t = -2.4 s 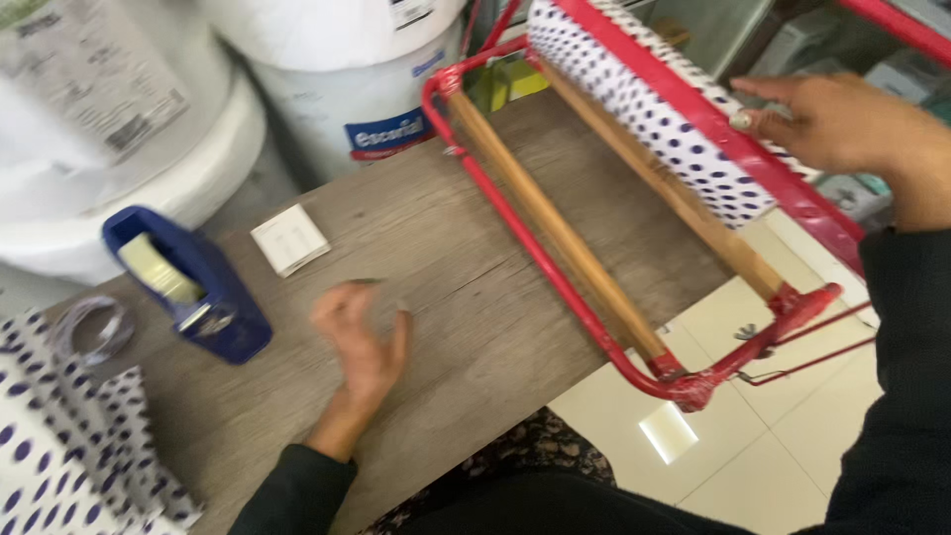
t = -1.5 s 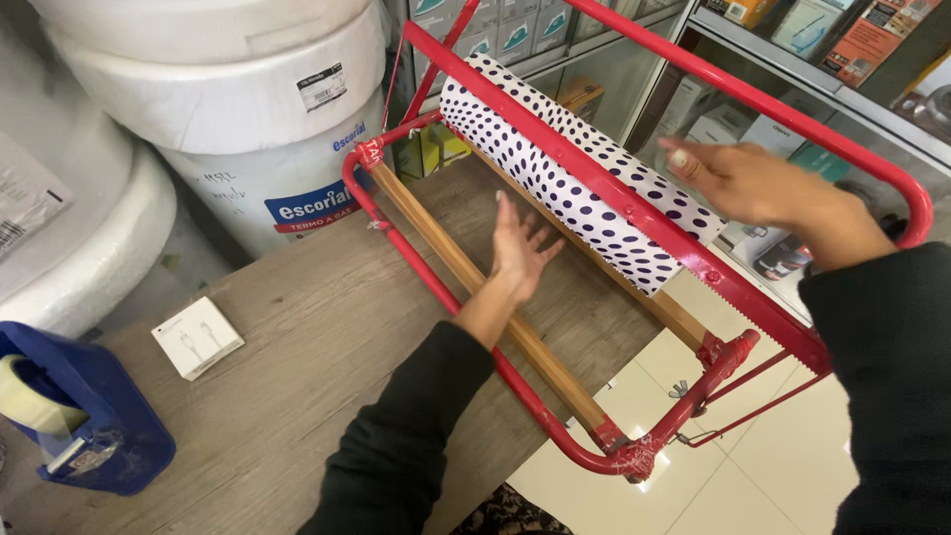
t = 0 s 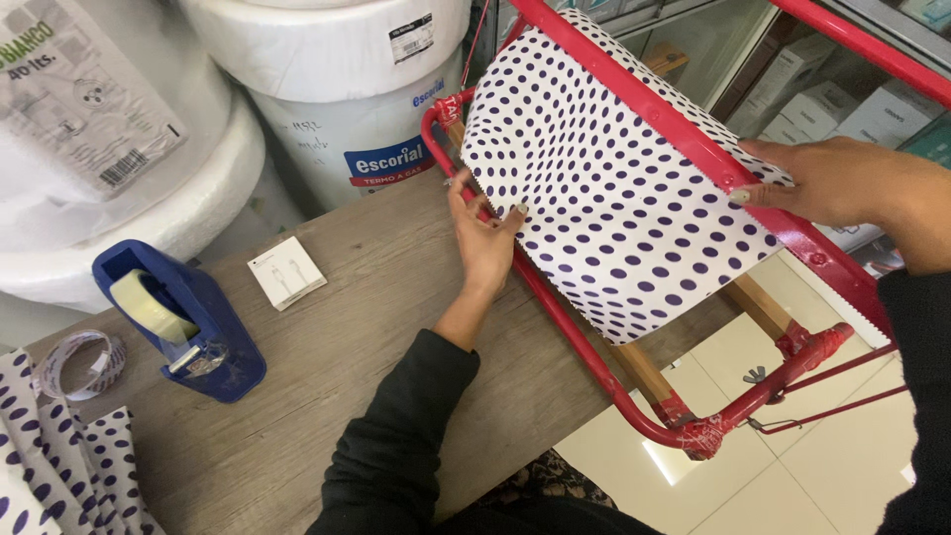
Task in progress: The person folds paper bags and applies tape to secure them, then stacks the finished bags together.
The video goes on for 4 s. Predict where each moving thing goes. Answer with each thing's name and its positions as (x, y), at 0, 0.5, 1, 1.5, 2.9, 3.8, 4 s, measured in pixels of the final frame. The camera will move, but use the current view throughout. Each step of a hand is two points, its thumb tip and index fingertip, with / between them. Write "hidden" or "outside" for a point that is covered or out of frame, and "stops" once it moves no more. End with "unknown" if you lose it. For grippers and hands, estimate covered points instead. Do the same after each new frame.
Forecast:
polka dot paper sheet: (594, 201) (591, 200) (577, 210) (574, 209) (576, 196) (676, 191) (688, 167)
polka dot paper roll: (654, 134) (652, 115) (642, 95) (652, 105) (697, 179) stops
left hand: (518, 206)/(476, 180) (505, 219)/(463, 159) (476, 228)/(422, 166) (487, 221)/(413, 155) (492, 216)/(424, 137) (608, 38)/(577, 28) (628, 42)/(601, 27)
right hand: (733, 197)/(746, 140) (719, 195)/(732, 136) (717, 176)/(698, 125) (729, 182)/(717, 115) (723, 177)/(724, 112) (730, 177)/(722, 119) (729, 177)/(719, 121)

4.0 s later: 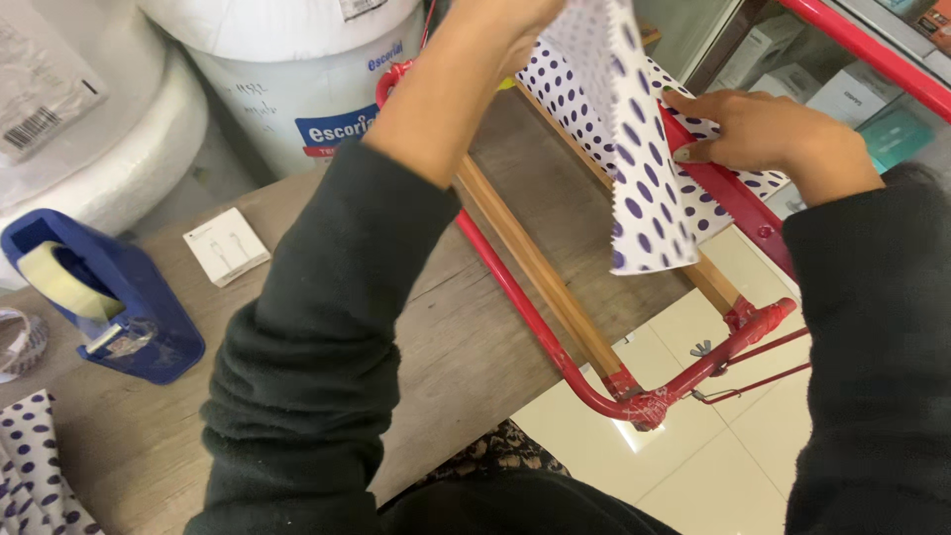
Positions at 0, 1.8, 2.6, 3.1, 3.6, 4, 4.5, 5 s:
polka dot paper sheet: (632, 141) hidden (491, 165) (380, 295) (387, 348) (348, 371) (338, 384) (335, 380)
right hand: (677, 154)/(671, 95) (708, 152)/(705, 127) (692, 142)/(689, 89) (542, 188)/(534, 129) (498, 350)/(474, 290) (487, 391)/(499, 334) (522, 398)/(490, 393) outside/(436, 455)

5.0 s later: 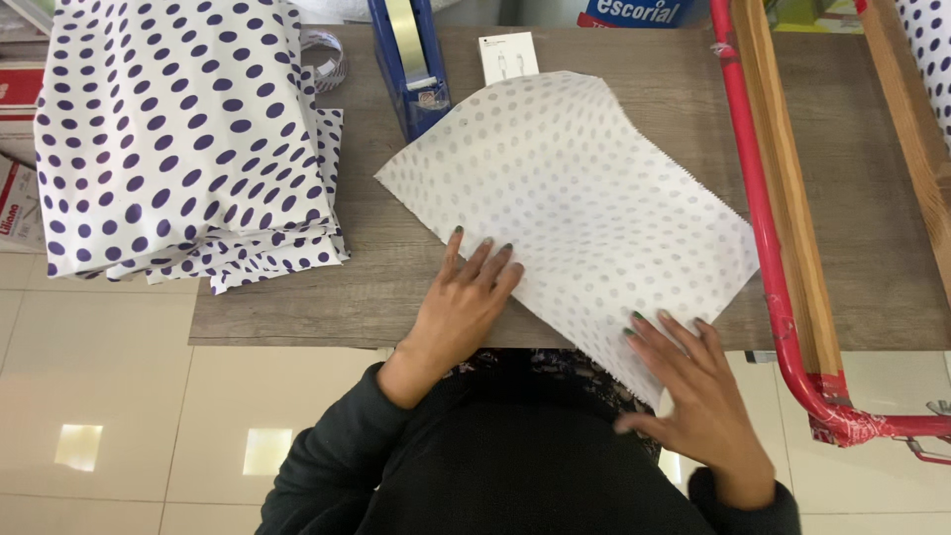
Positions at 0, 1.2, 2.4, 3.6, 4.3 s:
polka dot paper sheet: (572, 223) (588, 247) (581, 227) (568, 217) (582, 220)
left hand: (491, 285)/(515, 278) (488, 326)/(513, 337) (538, 266)/(542, 237) (550, 275)/(552, 206) (553, 269)/(579, 222)
right hand: (611, 433)/(626, 335) (726, 397)/(701, 362) (675, 275)/(680, 245) (685, 200)/(701, 150) (654, 140)/(643, 136)

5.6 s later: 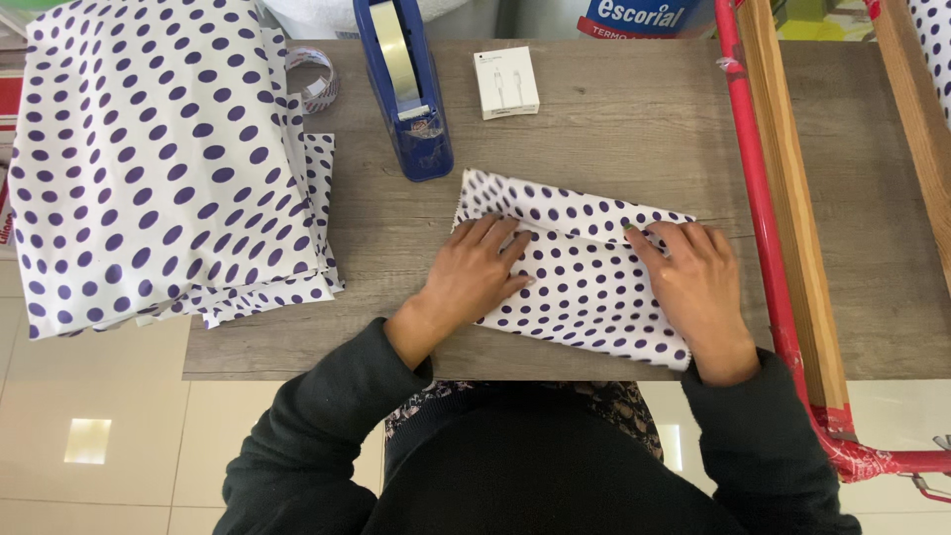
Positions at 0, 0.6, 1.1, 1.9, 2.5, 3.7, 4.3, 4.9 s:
polka dot paper sheet: (576, 272) (571, 281) (559, 288) (584, 265) (568, 270) (568, 268) (543, 260) (528, 255)
left hand: (529, 277)/(527, 242) (528, 306)/(534, 253) (522, 311)/(532, 281) (536, 312)/(554, 281) (546, 296)/(529, 203) (534, 277)/(510, 201) (440, 266)/(412, 158) (419, 259)/(411, 143)
right hand: (649, 246)/(637, 240) (637, 251)/(627, 248) (624, 264)/(616, 256) (591, 297)/(624, 239) (602, 290)/(633, 215) (616, 292)/(636, 227) (608, 377)/(627, 283) (630, 330)/(637, 285)

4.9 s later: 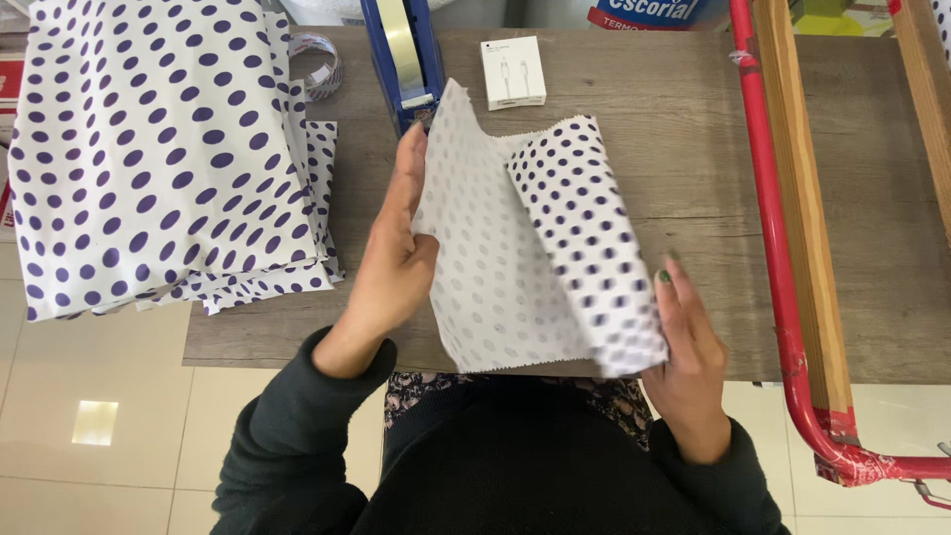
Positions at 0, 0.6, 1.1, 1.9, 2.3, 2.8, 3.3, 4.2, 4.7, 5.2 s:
polka dot paper sheet: (532, 245) (573, 226) (568, 226) (570, 222) (573, 223) (566, 238) (566, 239) (563, 234) (562, 227) (560, 226)
left hand: (421, 246)/(416, 127) (562, 233)/(588, 139) (541, 197)/(573, 148) (551, 252)/(536, 171) (534, 289)/(554, 222) (548, 292)/(541, 237) (536, 302)/(545, 222) (541, 299)/(542, 216) (535, 294)/(547, 210) (526, 290)/(548, 210)
right hand: (634, 324)/(642, 279) (619, 337)/(582, 295) (609, 337)/(576, 298) (598, 336)/(590, 292) (617, 332)/(579, 297) (608, 346)/(574, 321) (603, 329)/(612, 259) (609, 322)/(609, 249) (594, 350)/(608, 253) (614, 350)/(609, 315)

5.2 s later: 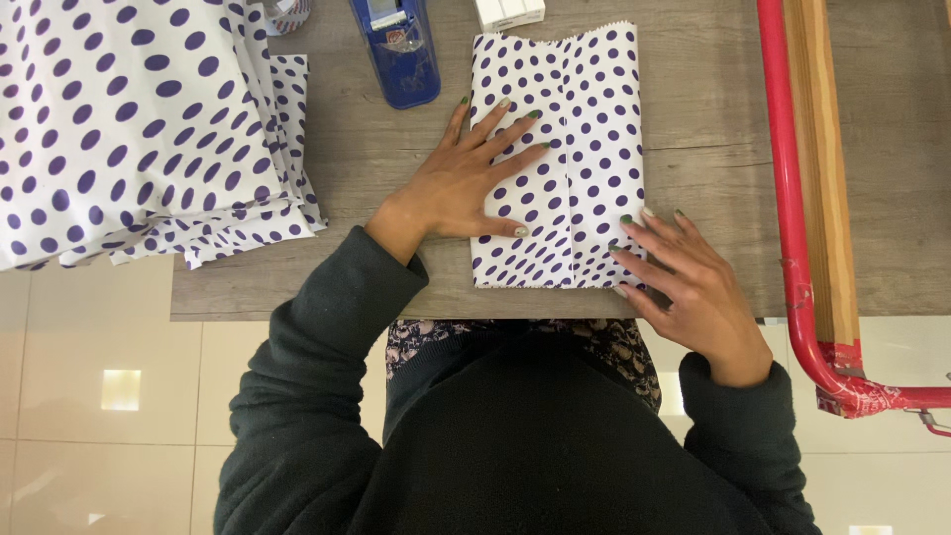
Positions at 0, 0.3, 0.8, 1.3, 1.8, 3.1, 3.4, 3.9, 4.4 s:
polka dot paper sheet: (559, 160) (556, 159) (554, 161) (553, 166) (555, 168) (565, 138) (563, 141) (566, 140) (557, 162)
piece of clear tape: hidden hidden hidden hidden hidden (387, 10) (397, 18) (406, 30) outside
left hand: (524, 233)/(545, 144) (526, 238)/(545, 156) (555, 235)/(544, 154) (552, 233)/(544, 154) (551, 232)/(541, 150) (547, 219)/(545, 132) (549, 218)/(545, 132) (548, 229)/(543, 133) (549, 231)/(548, 140)
right hand: (617, 291)/(611, 253) (621, 287)/(609, 274) (572, 262)/(573, 193) (555, 178)/(562, 125) (572, 195)/(583, 126) (394, 5)/(391, 14) (409, 24)/(404, 58) (419, 37)/(413, 64) outside

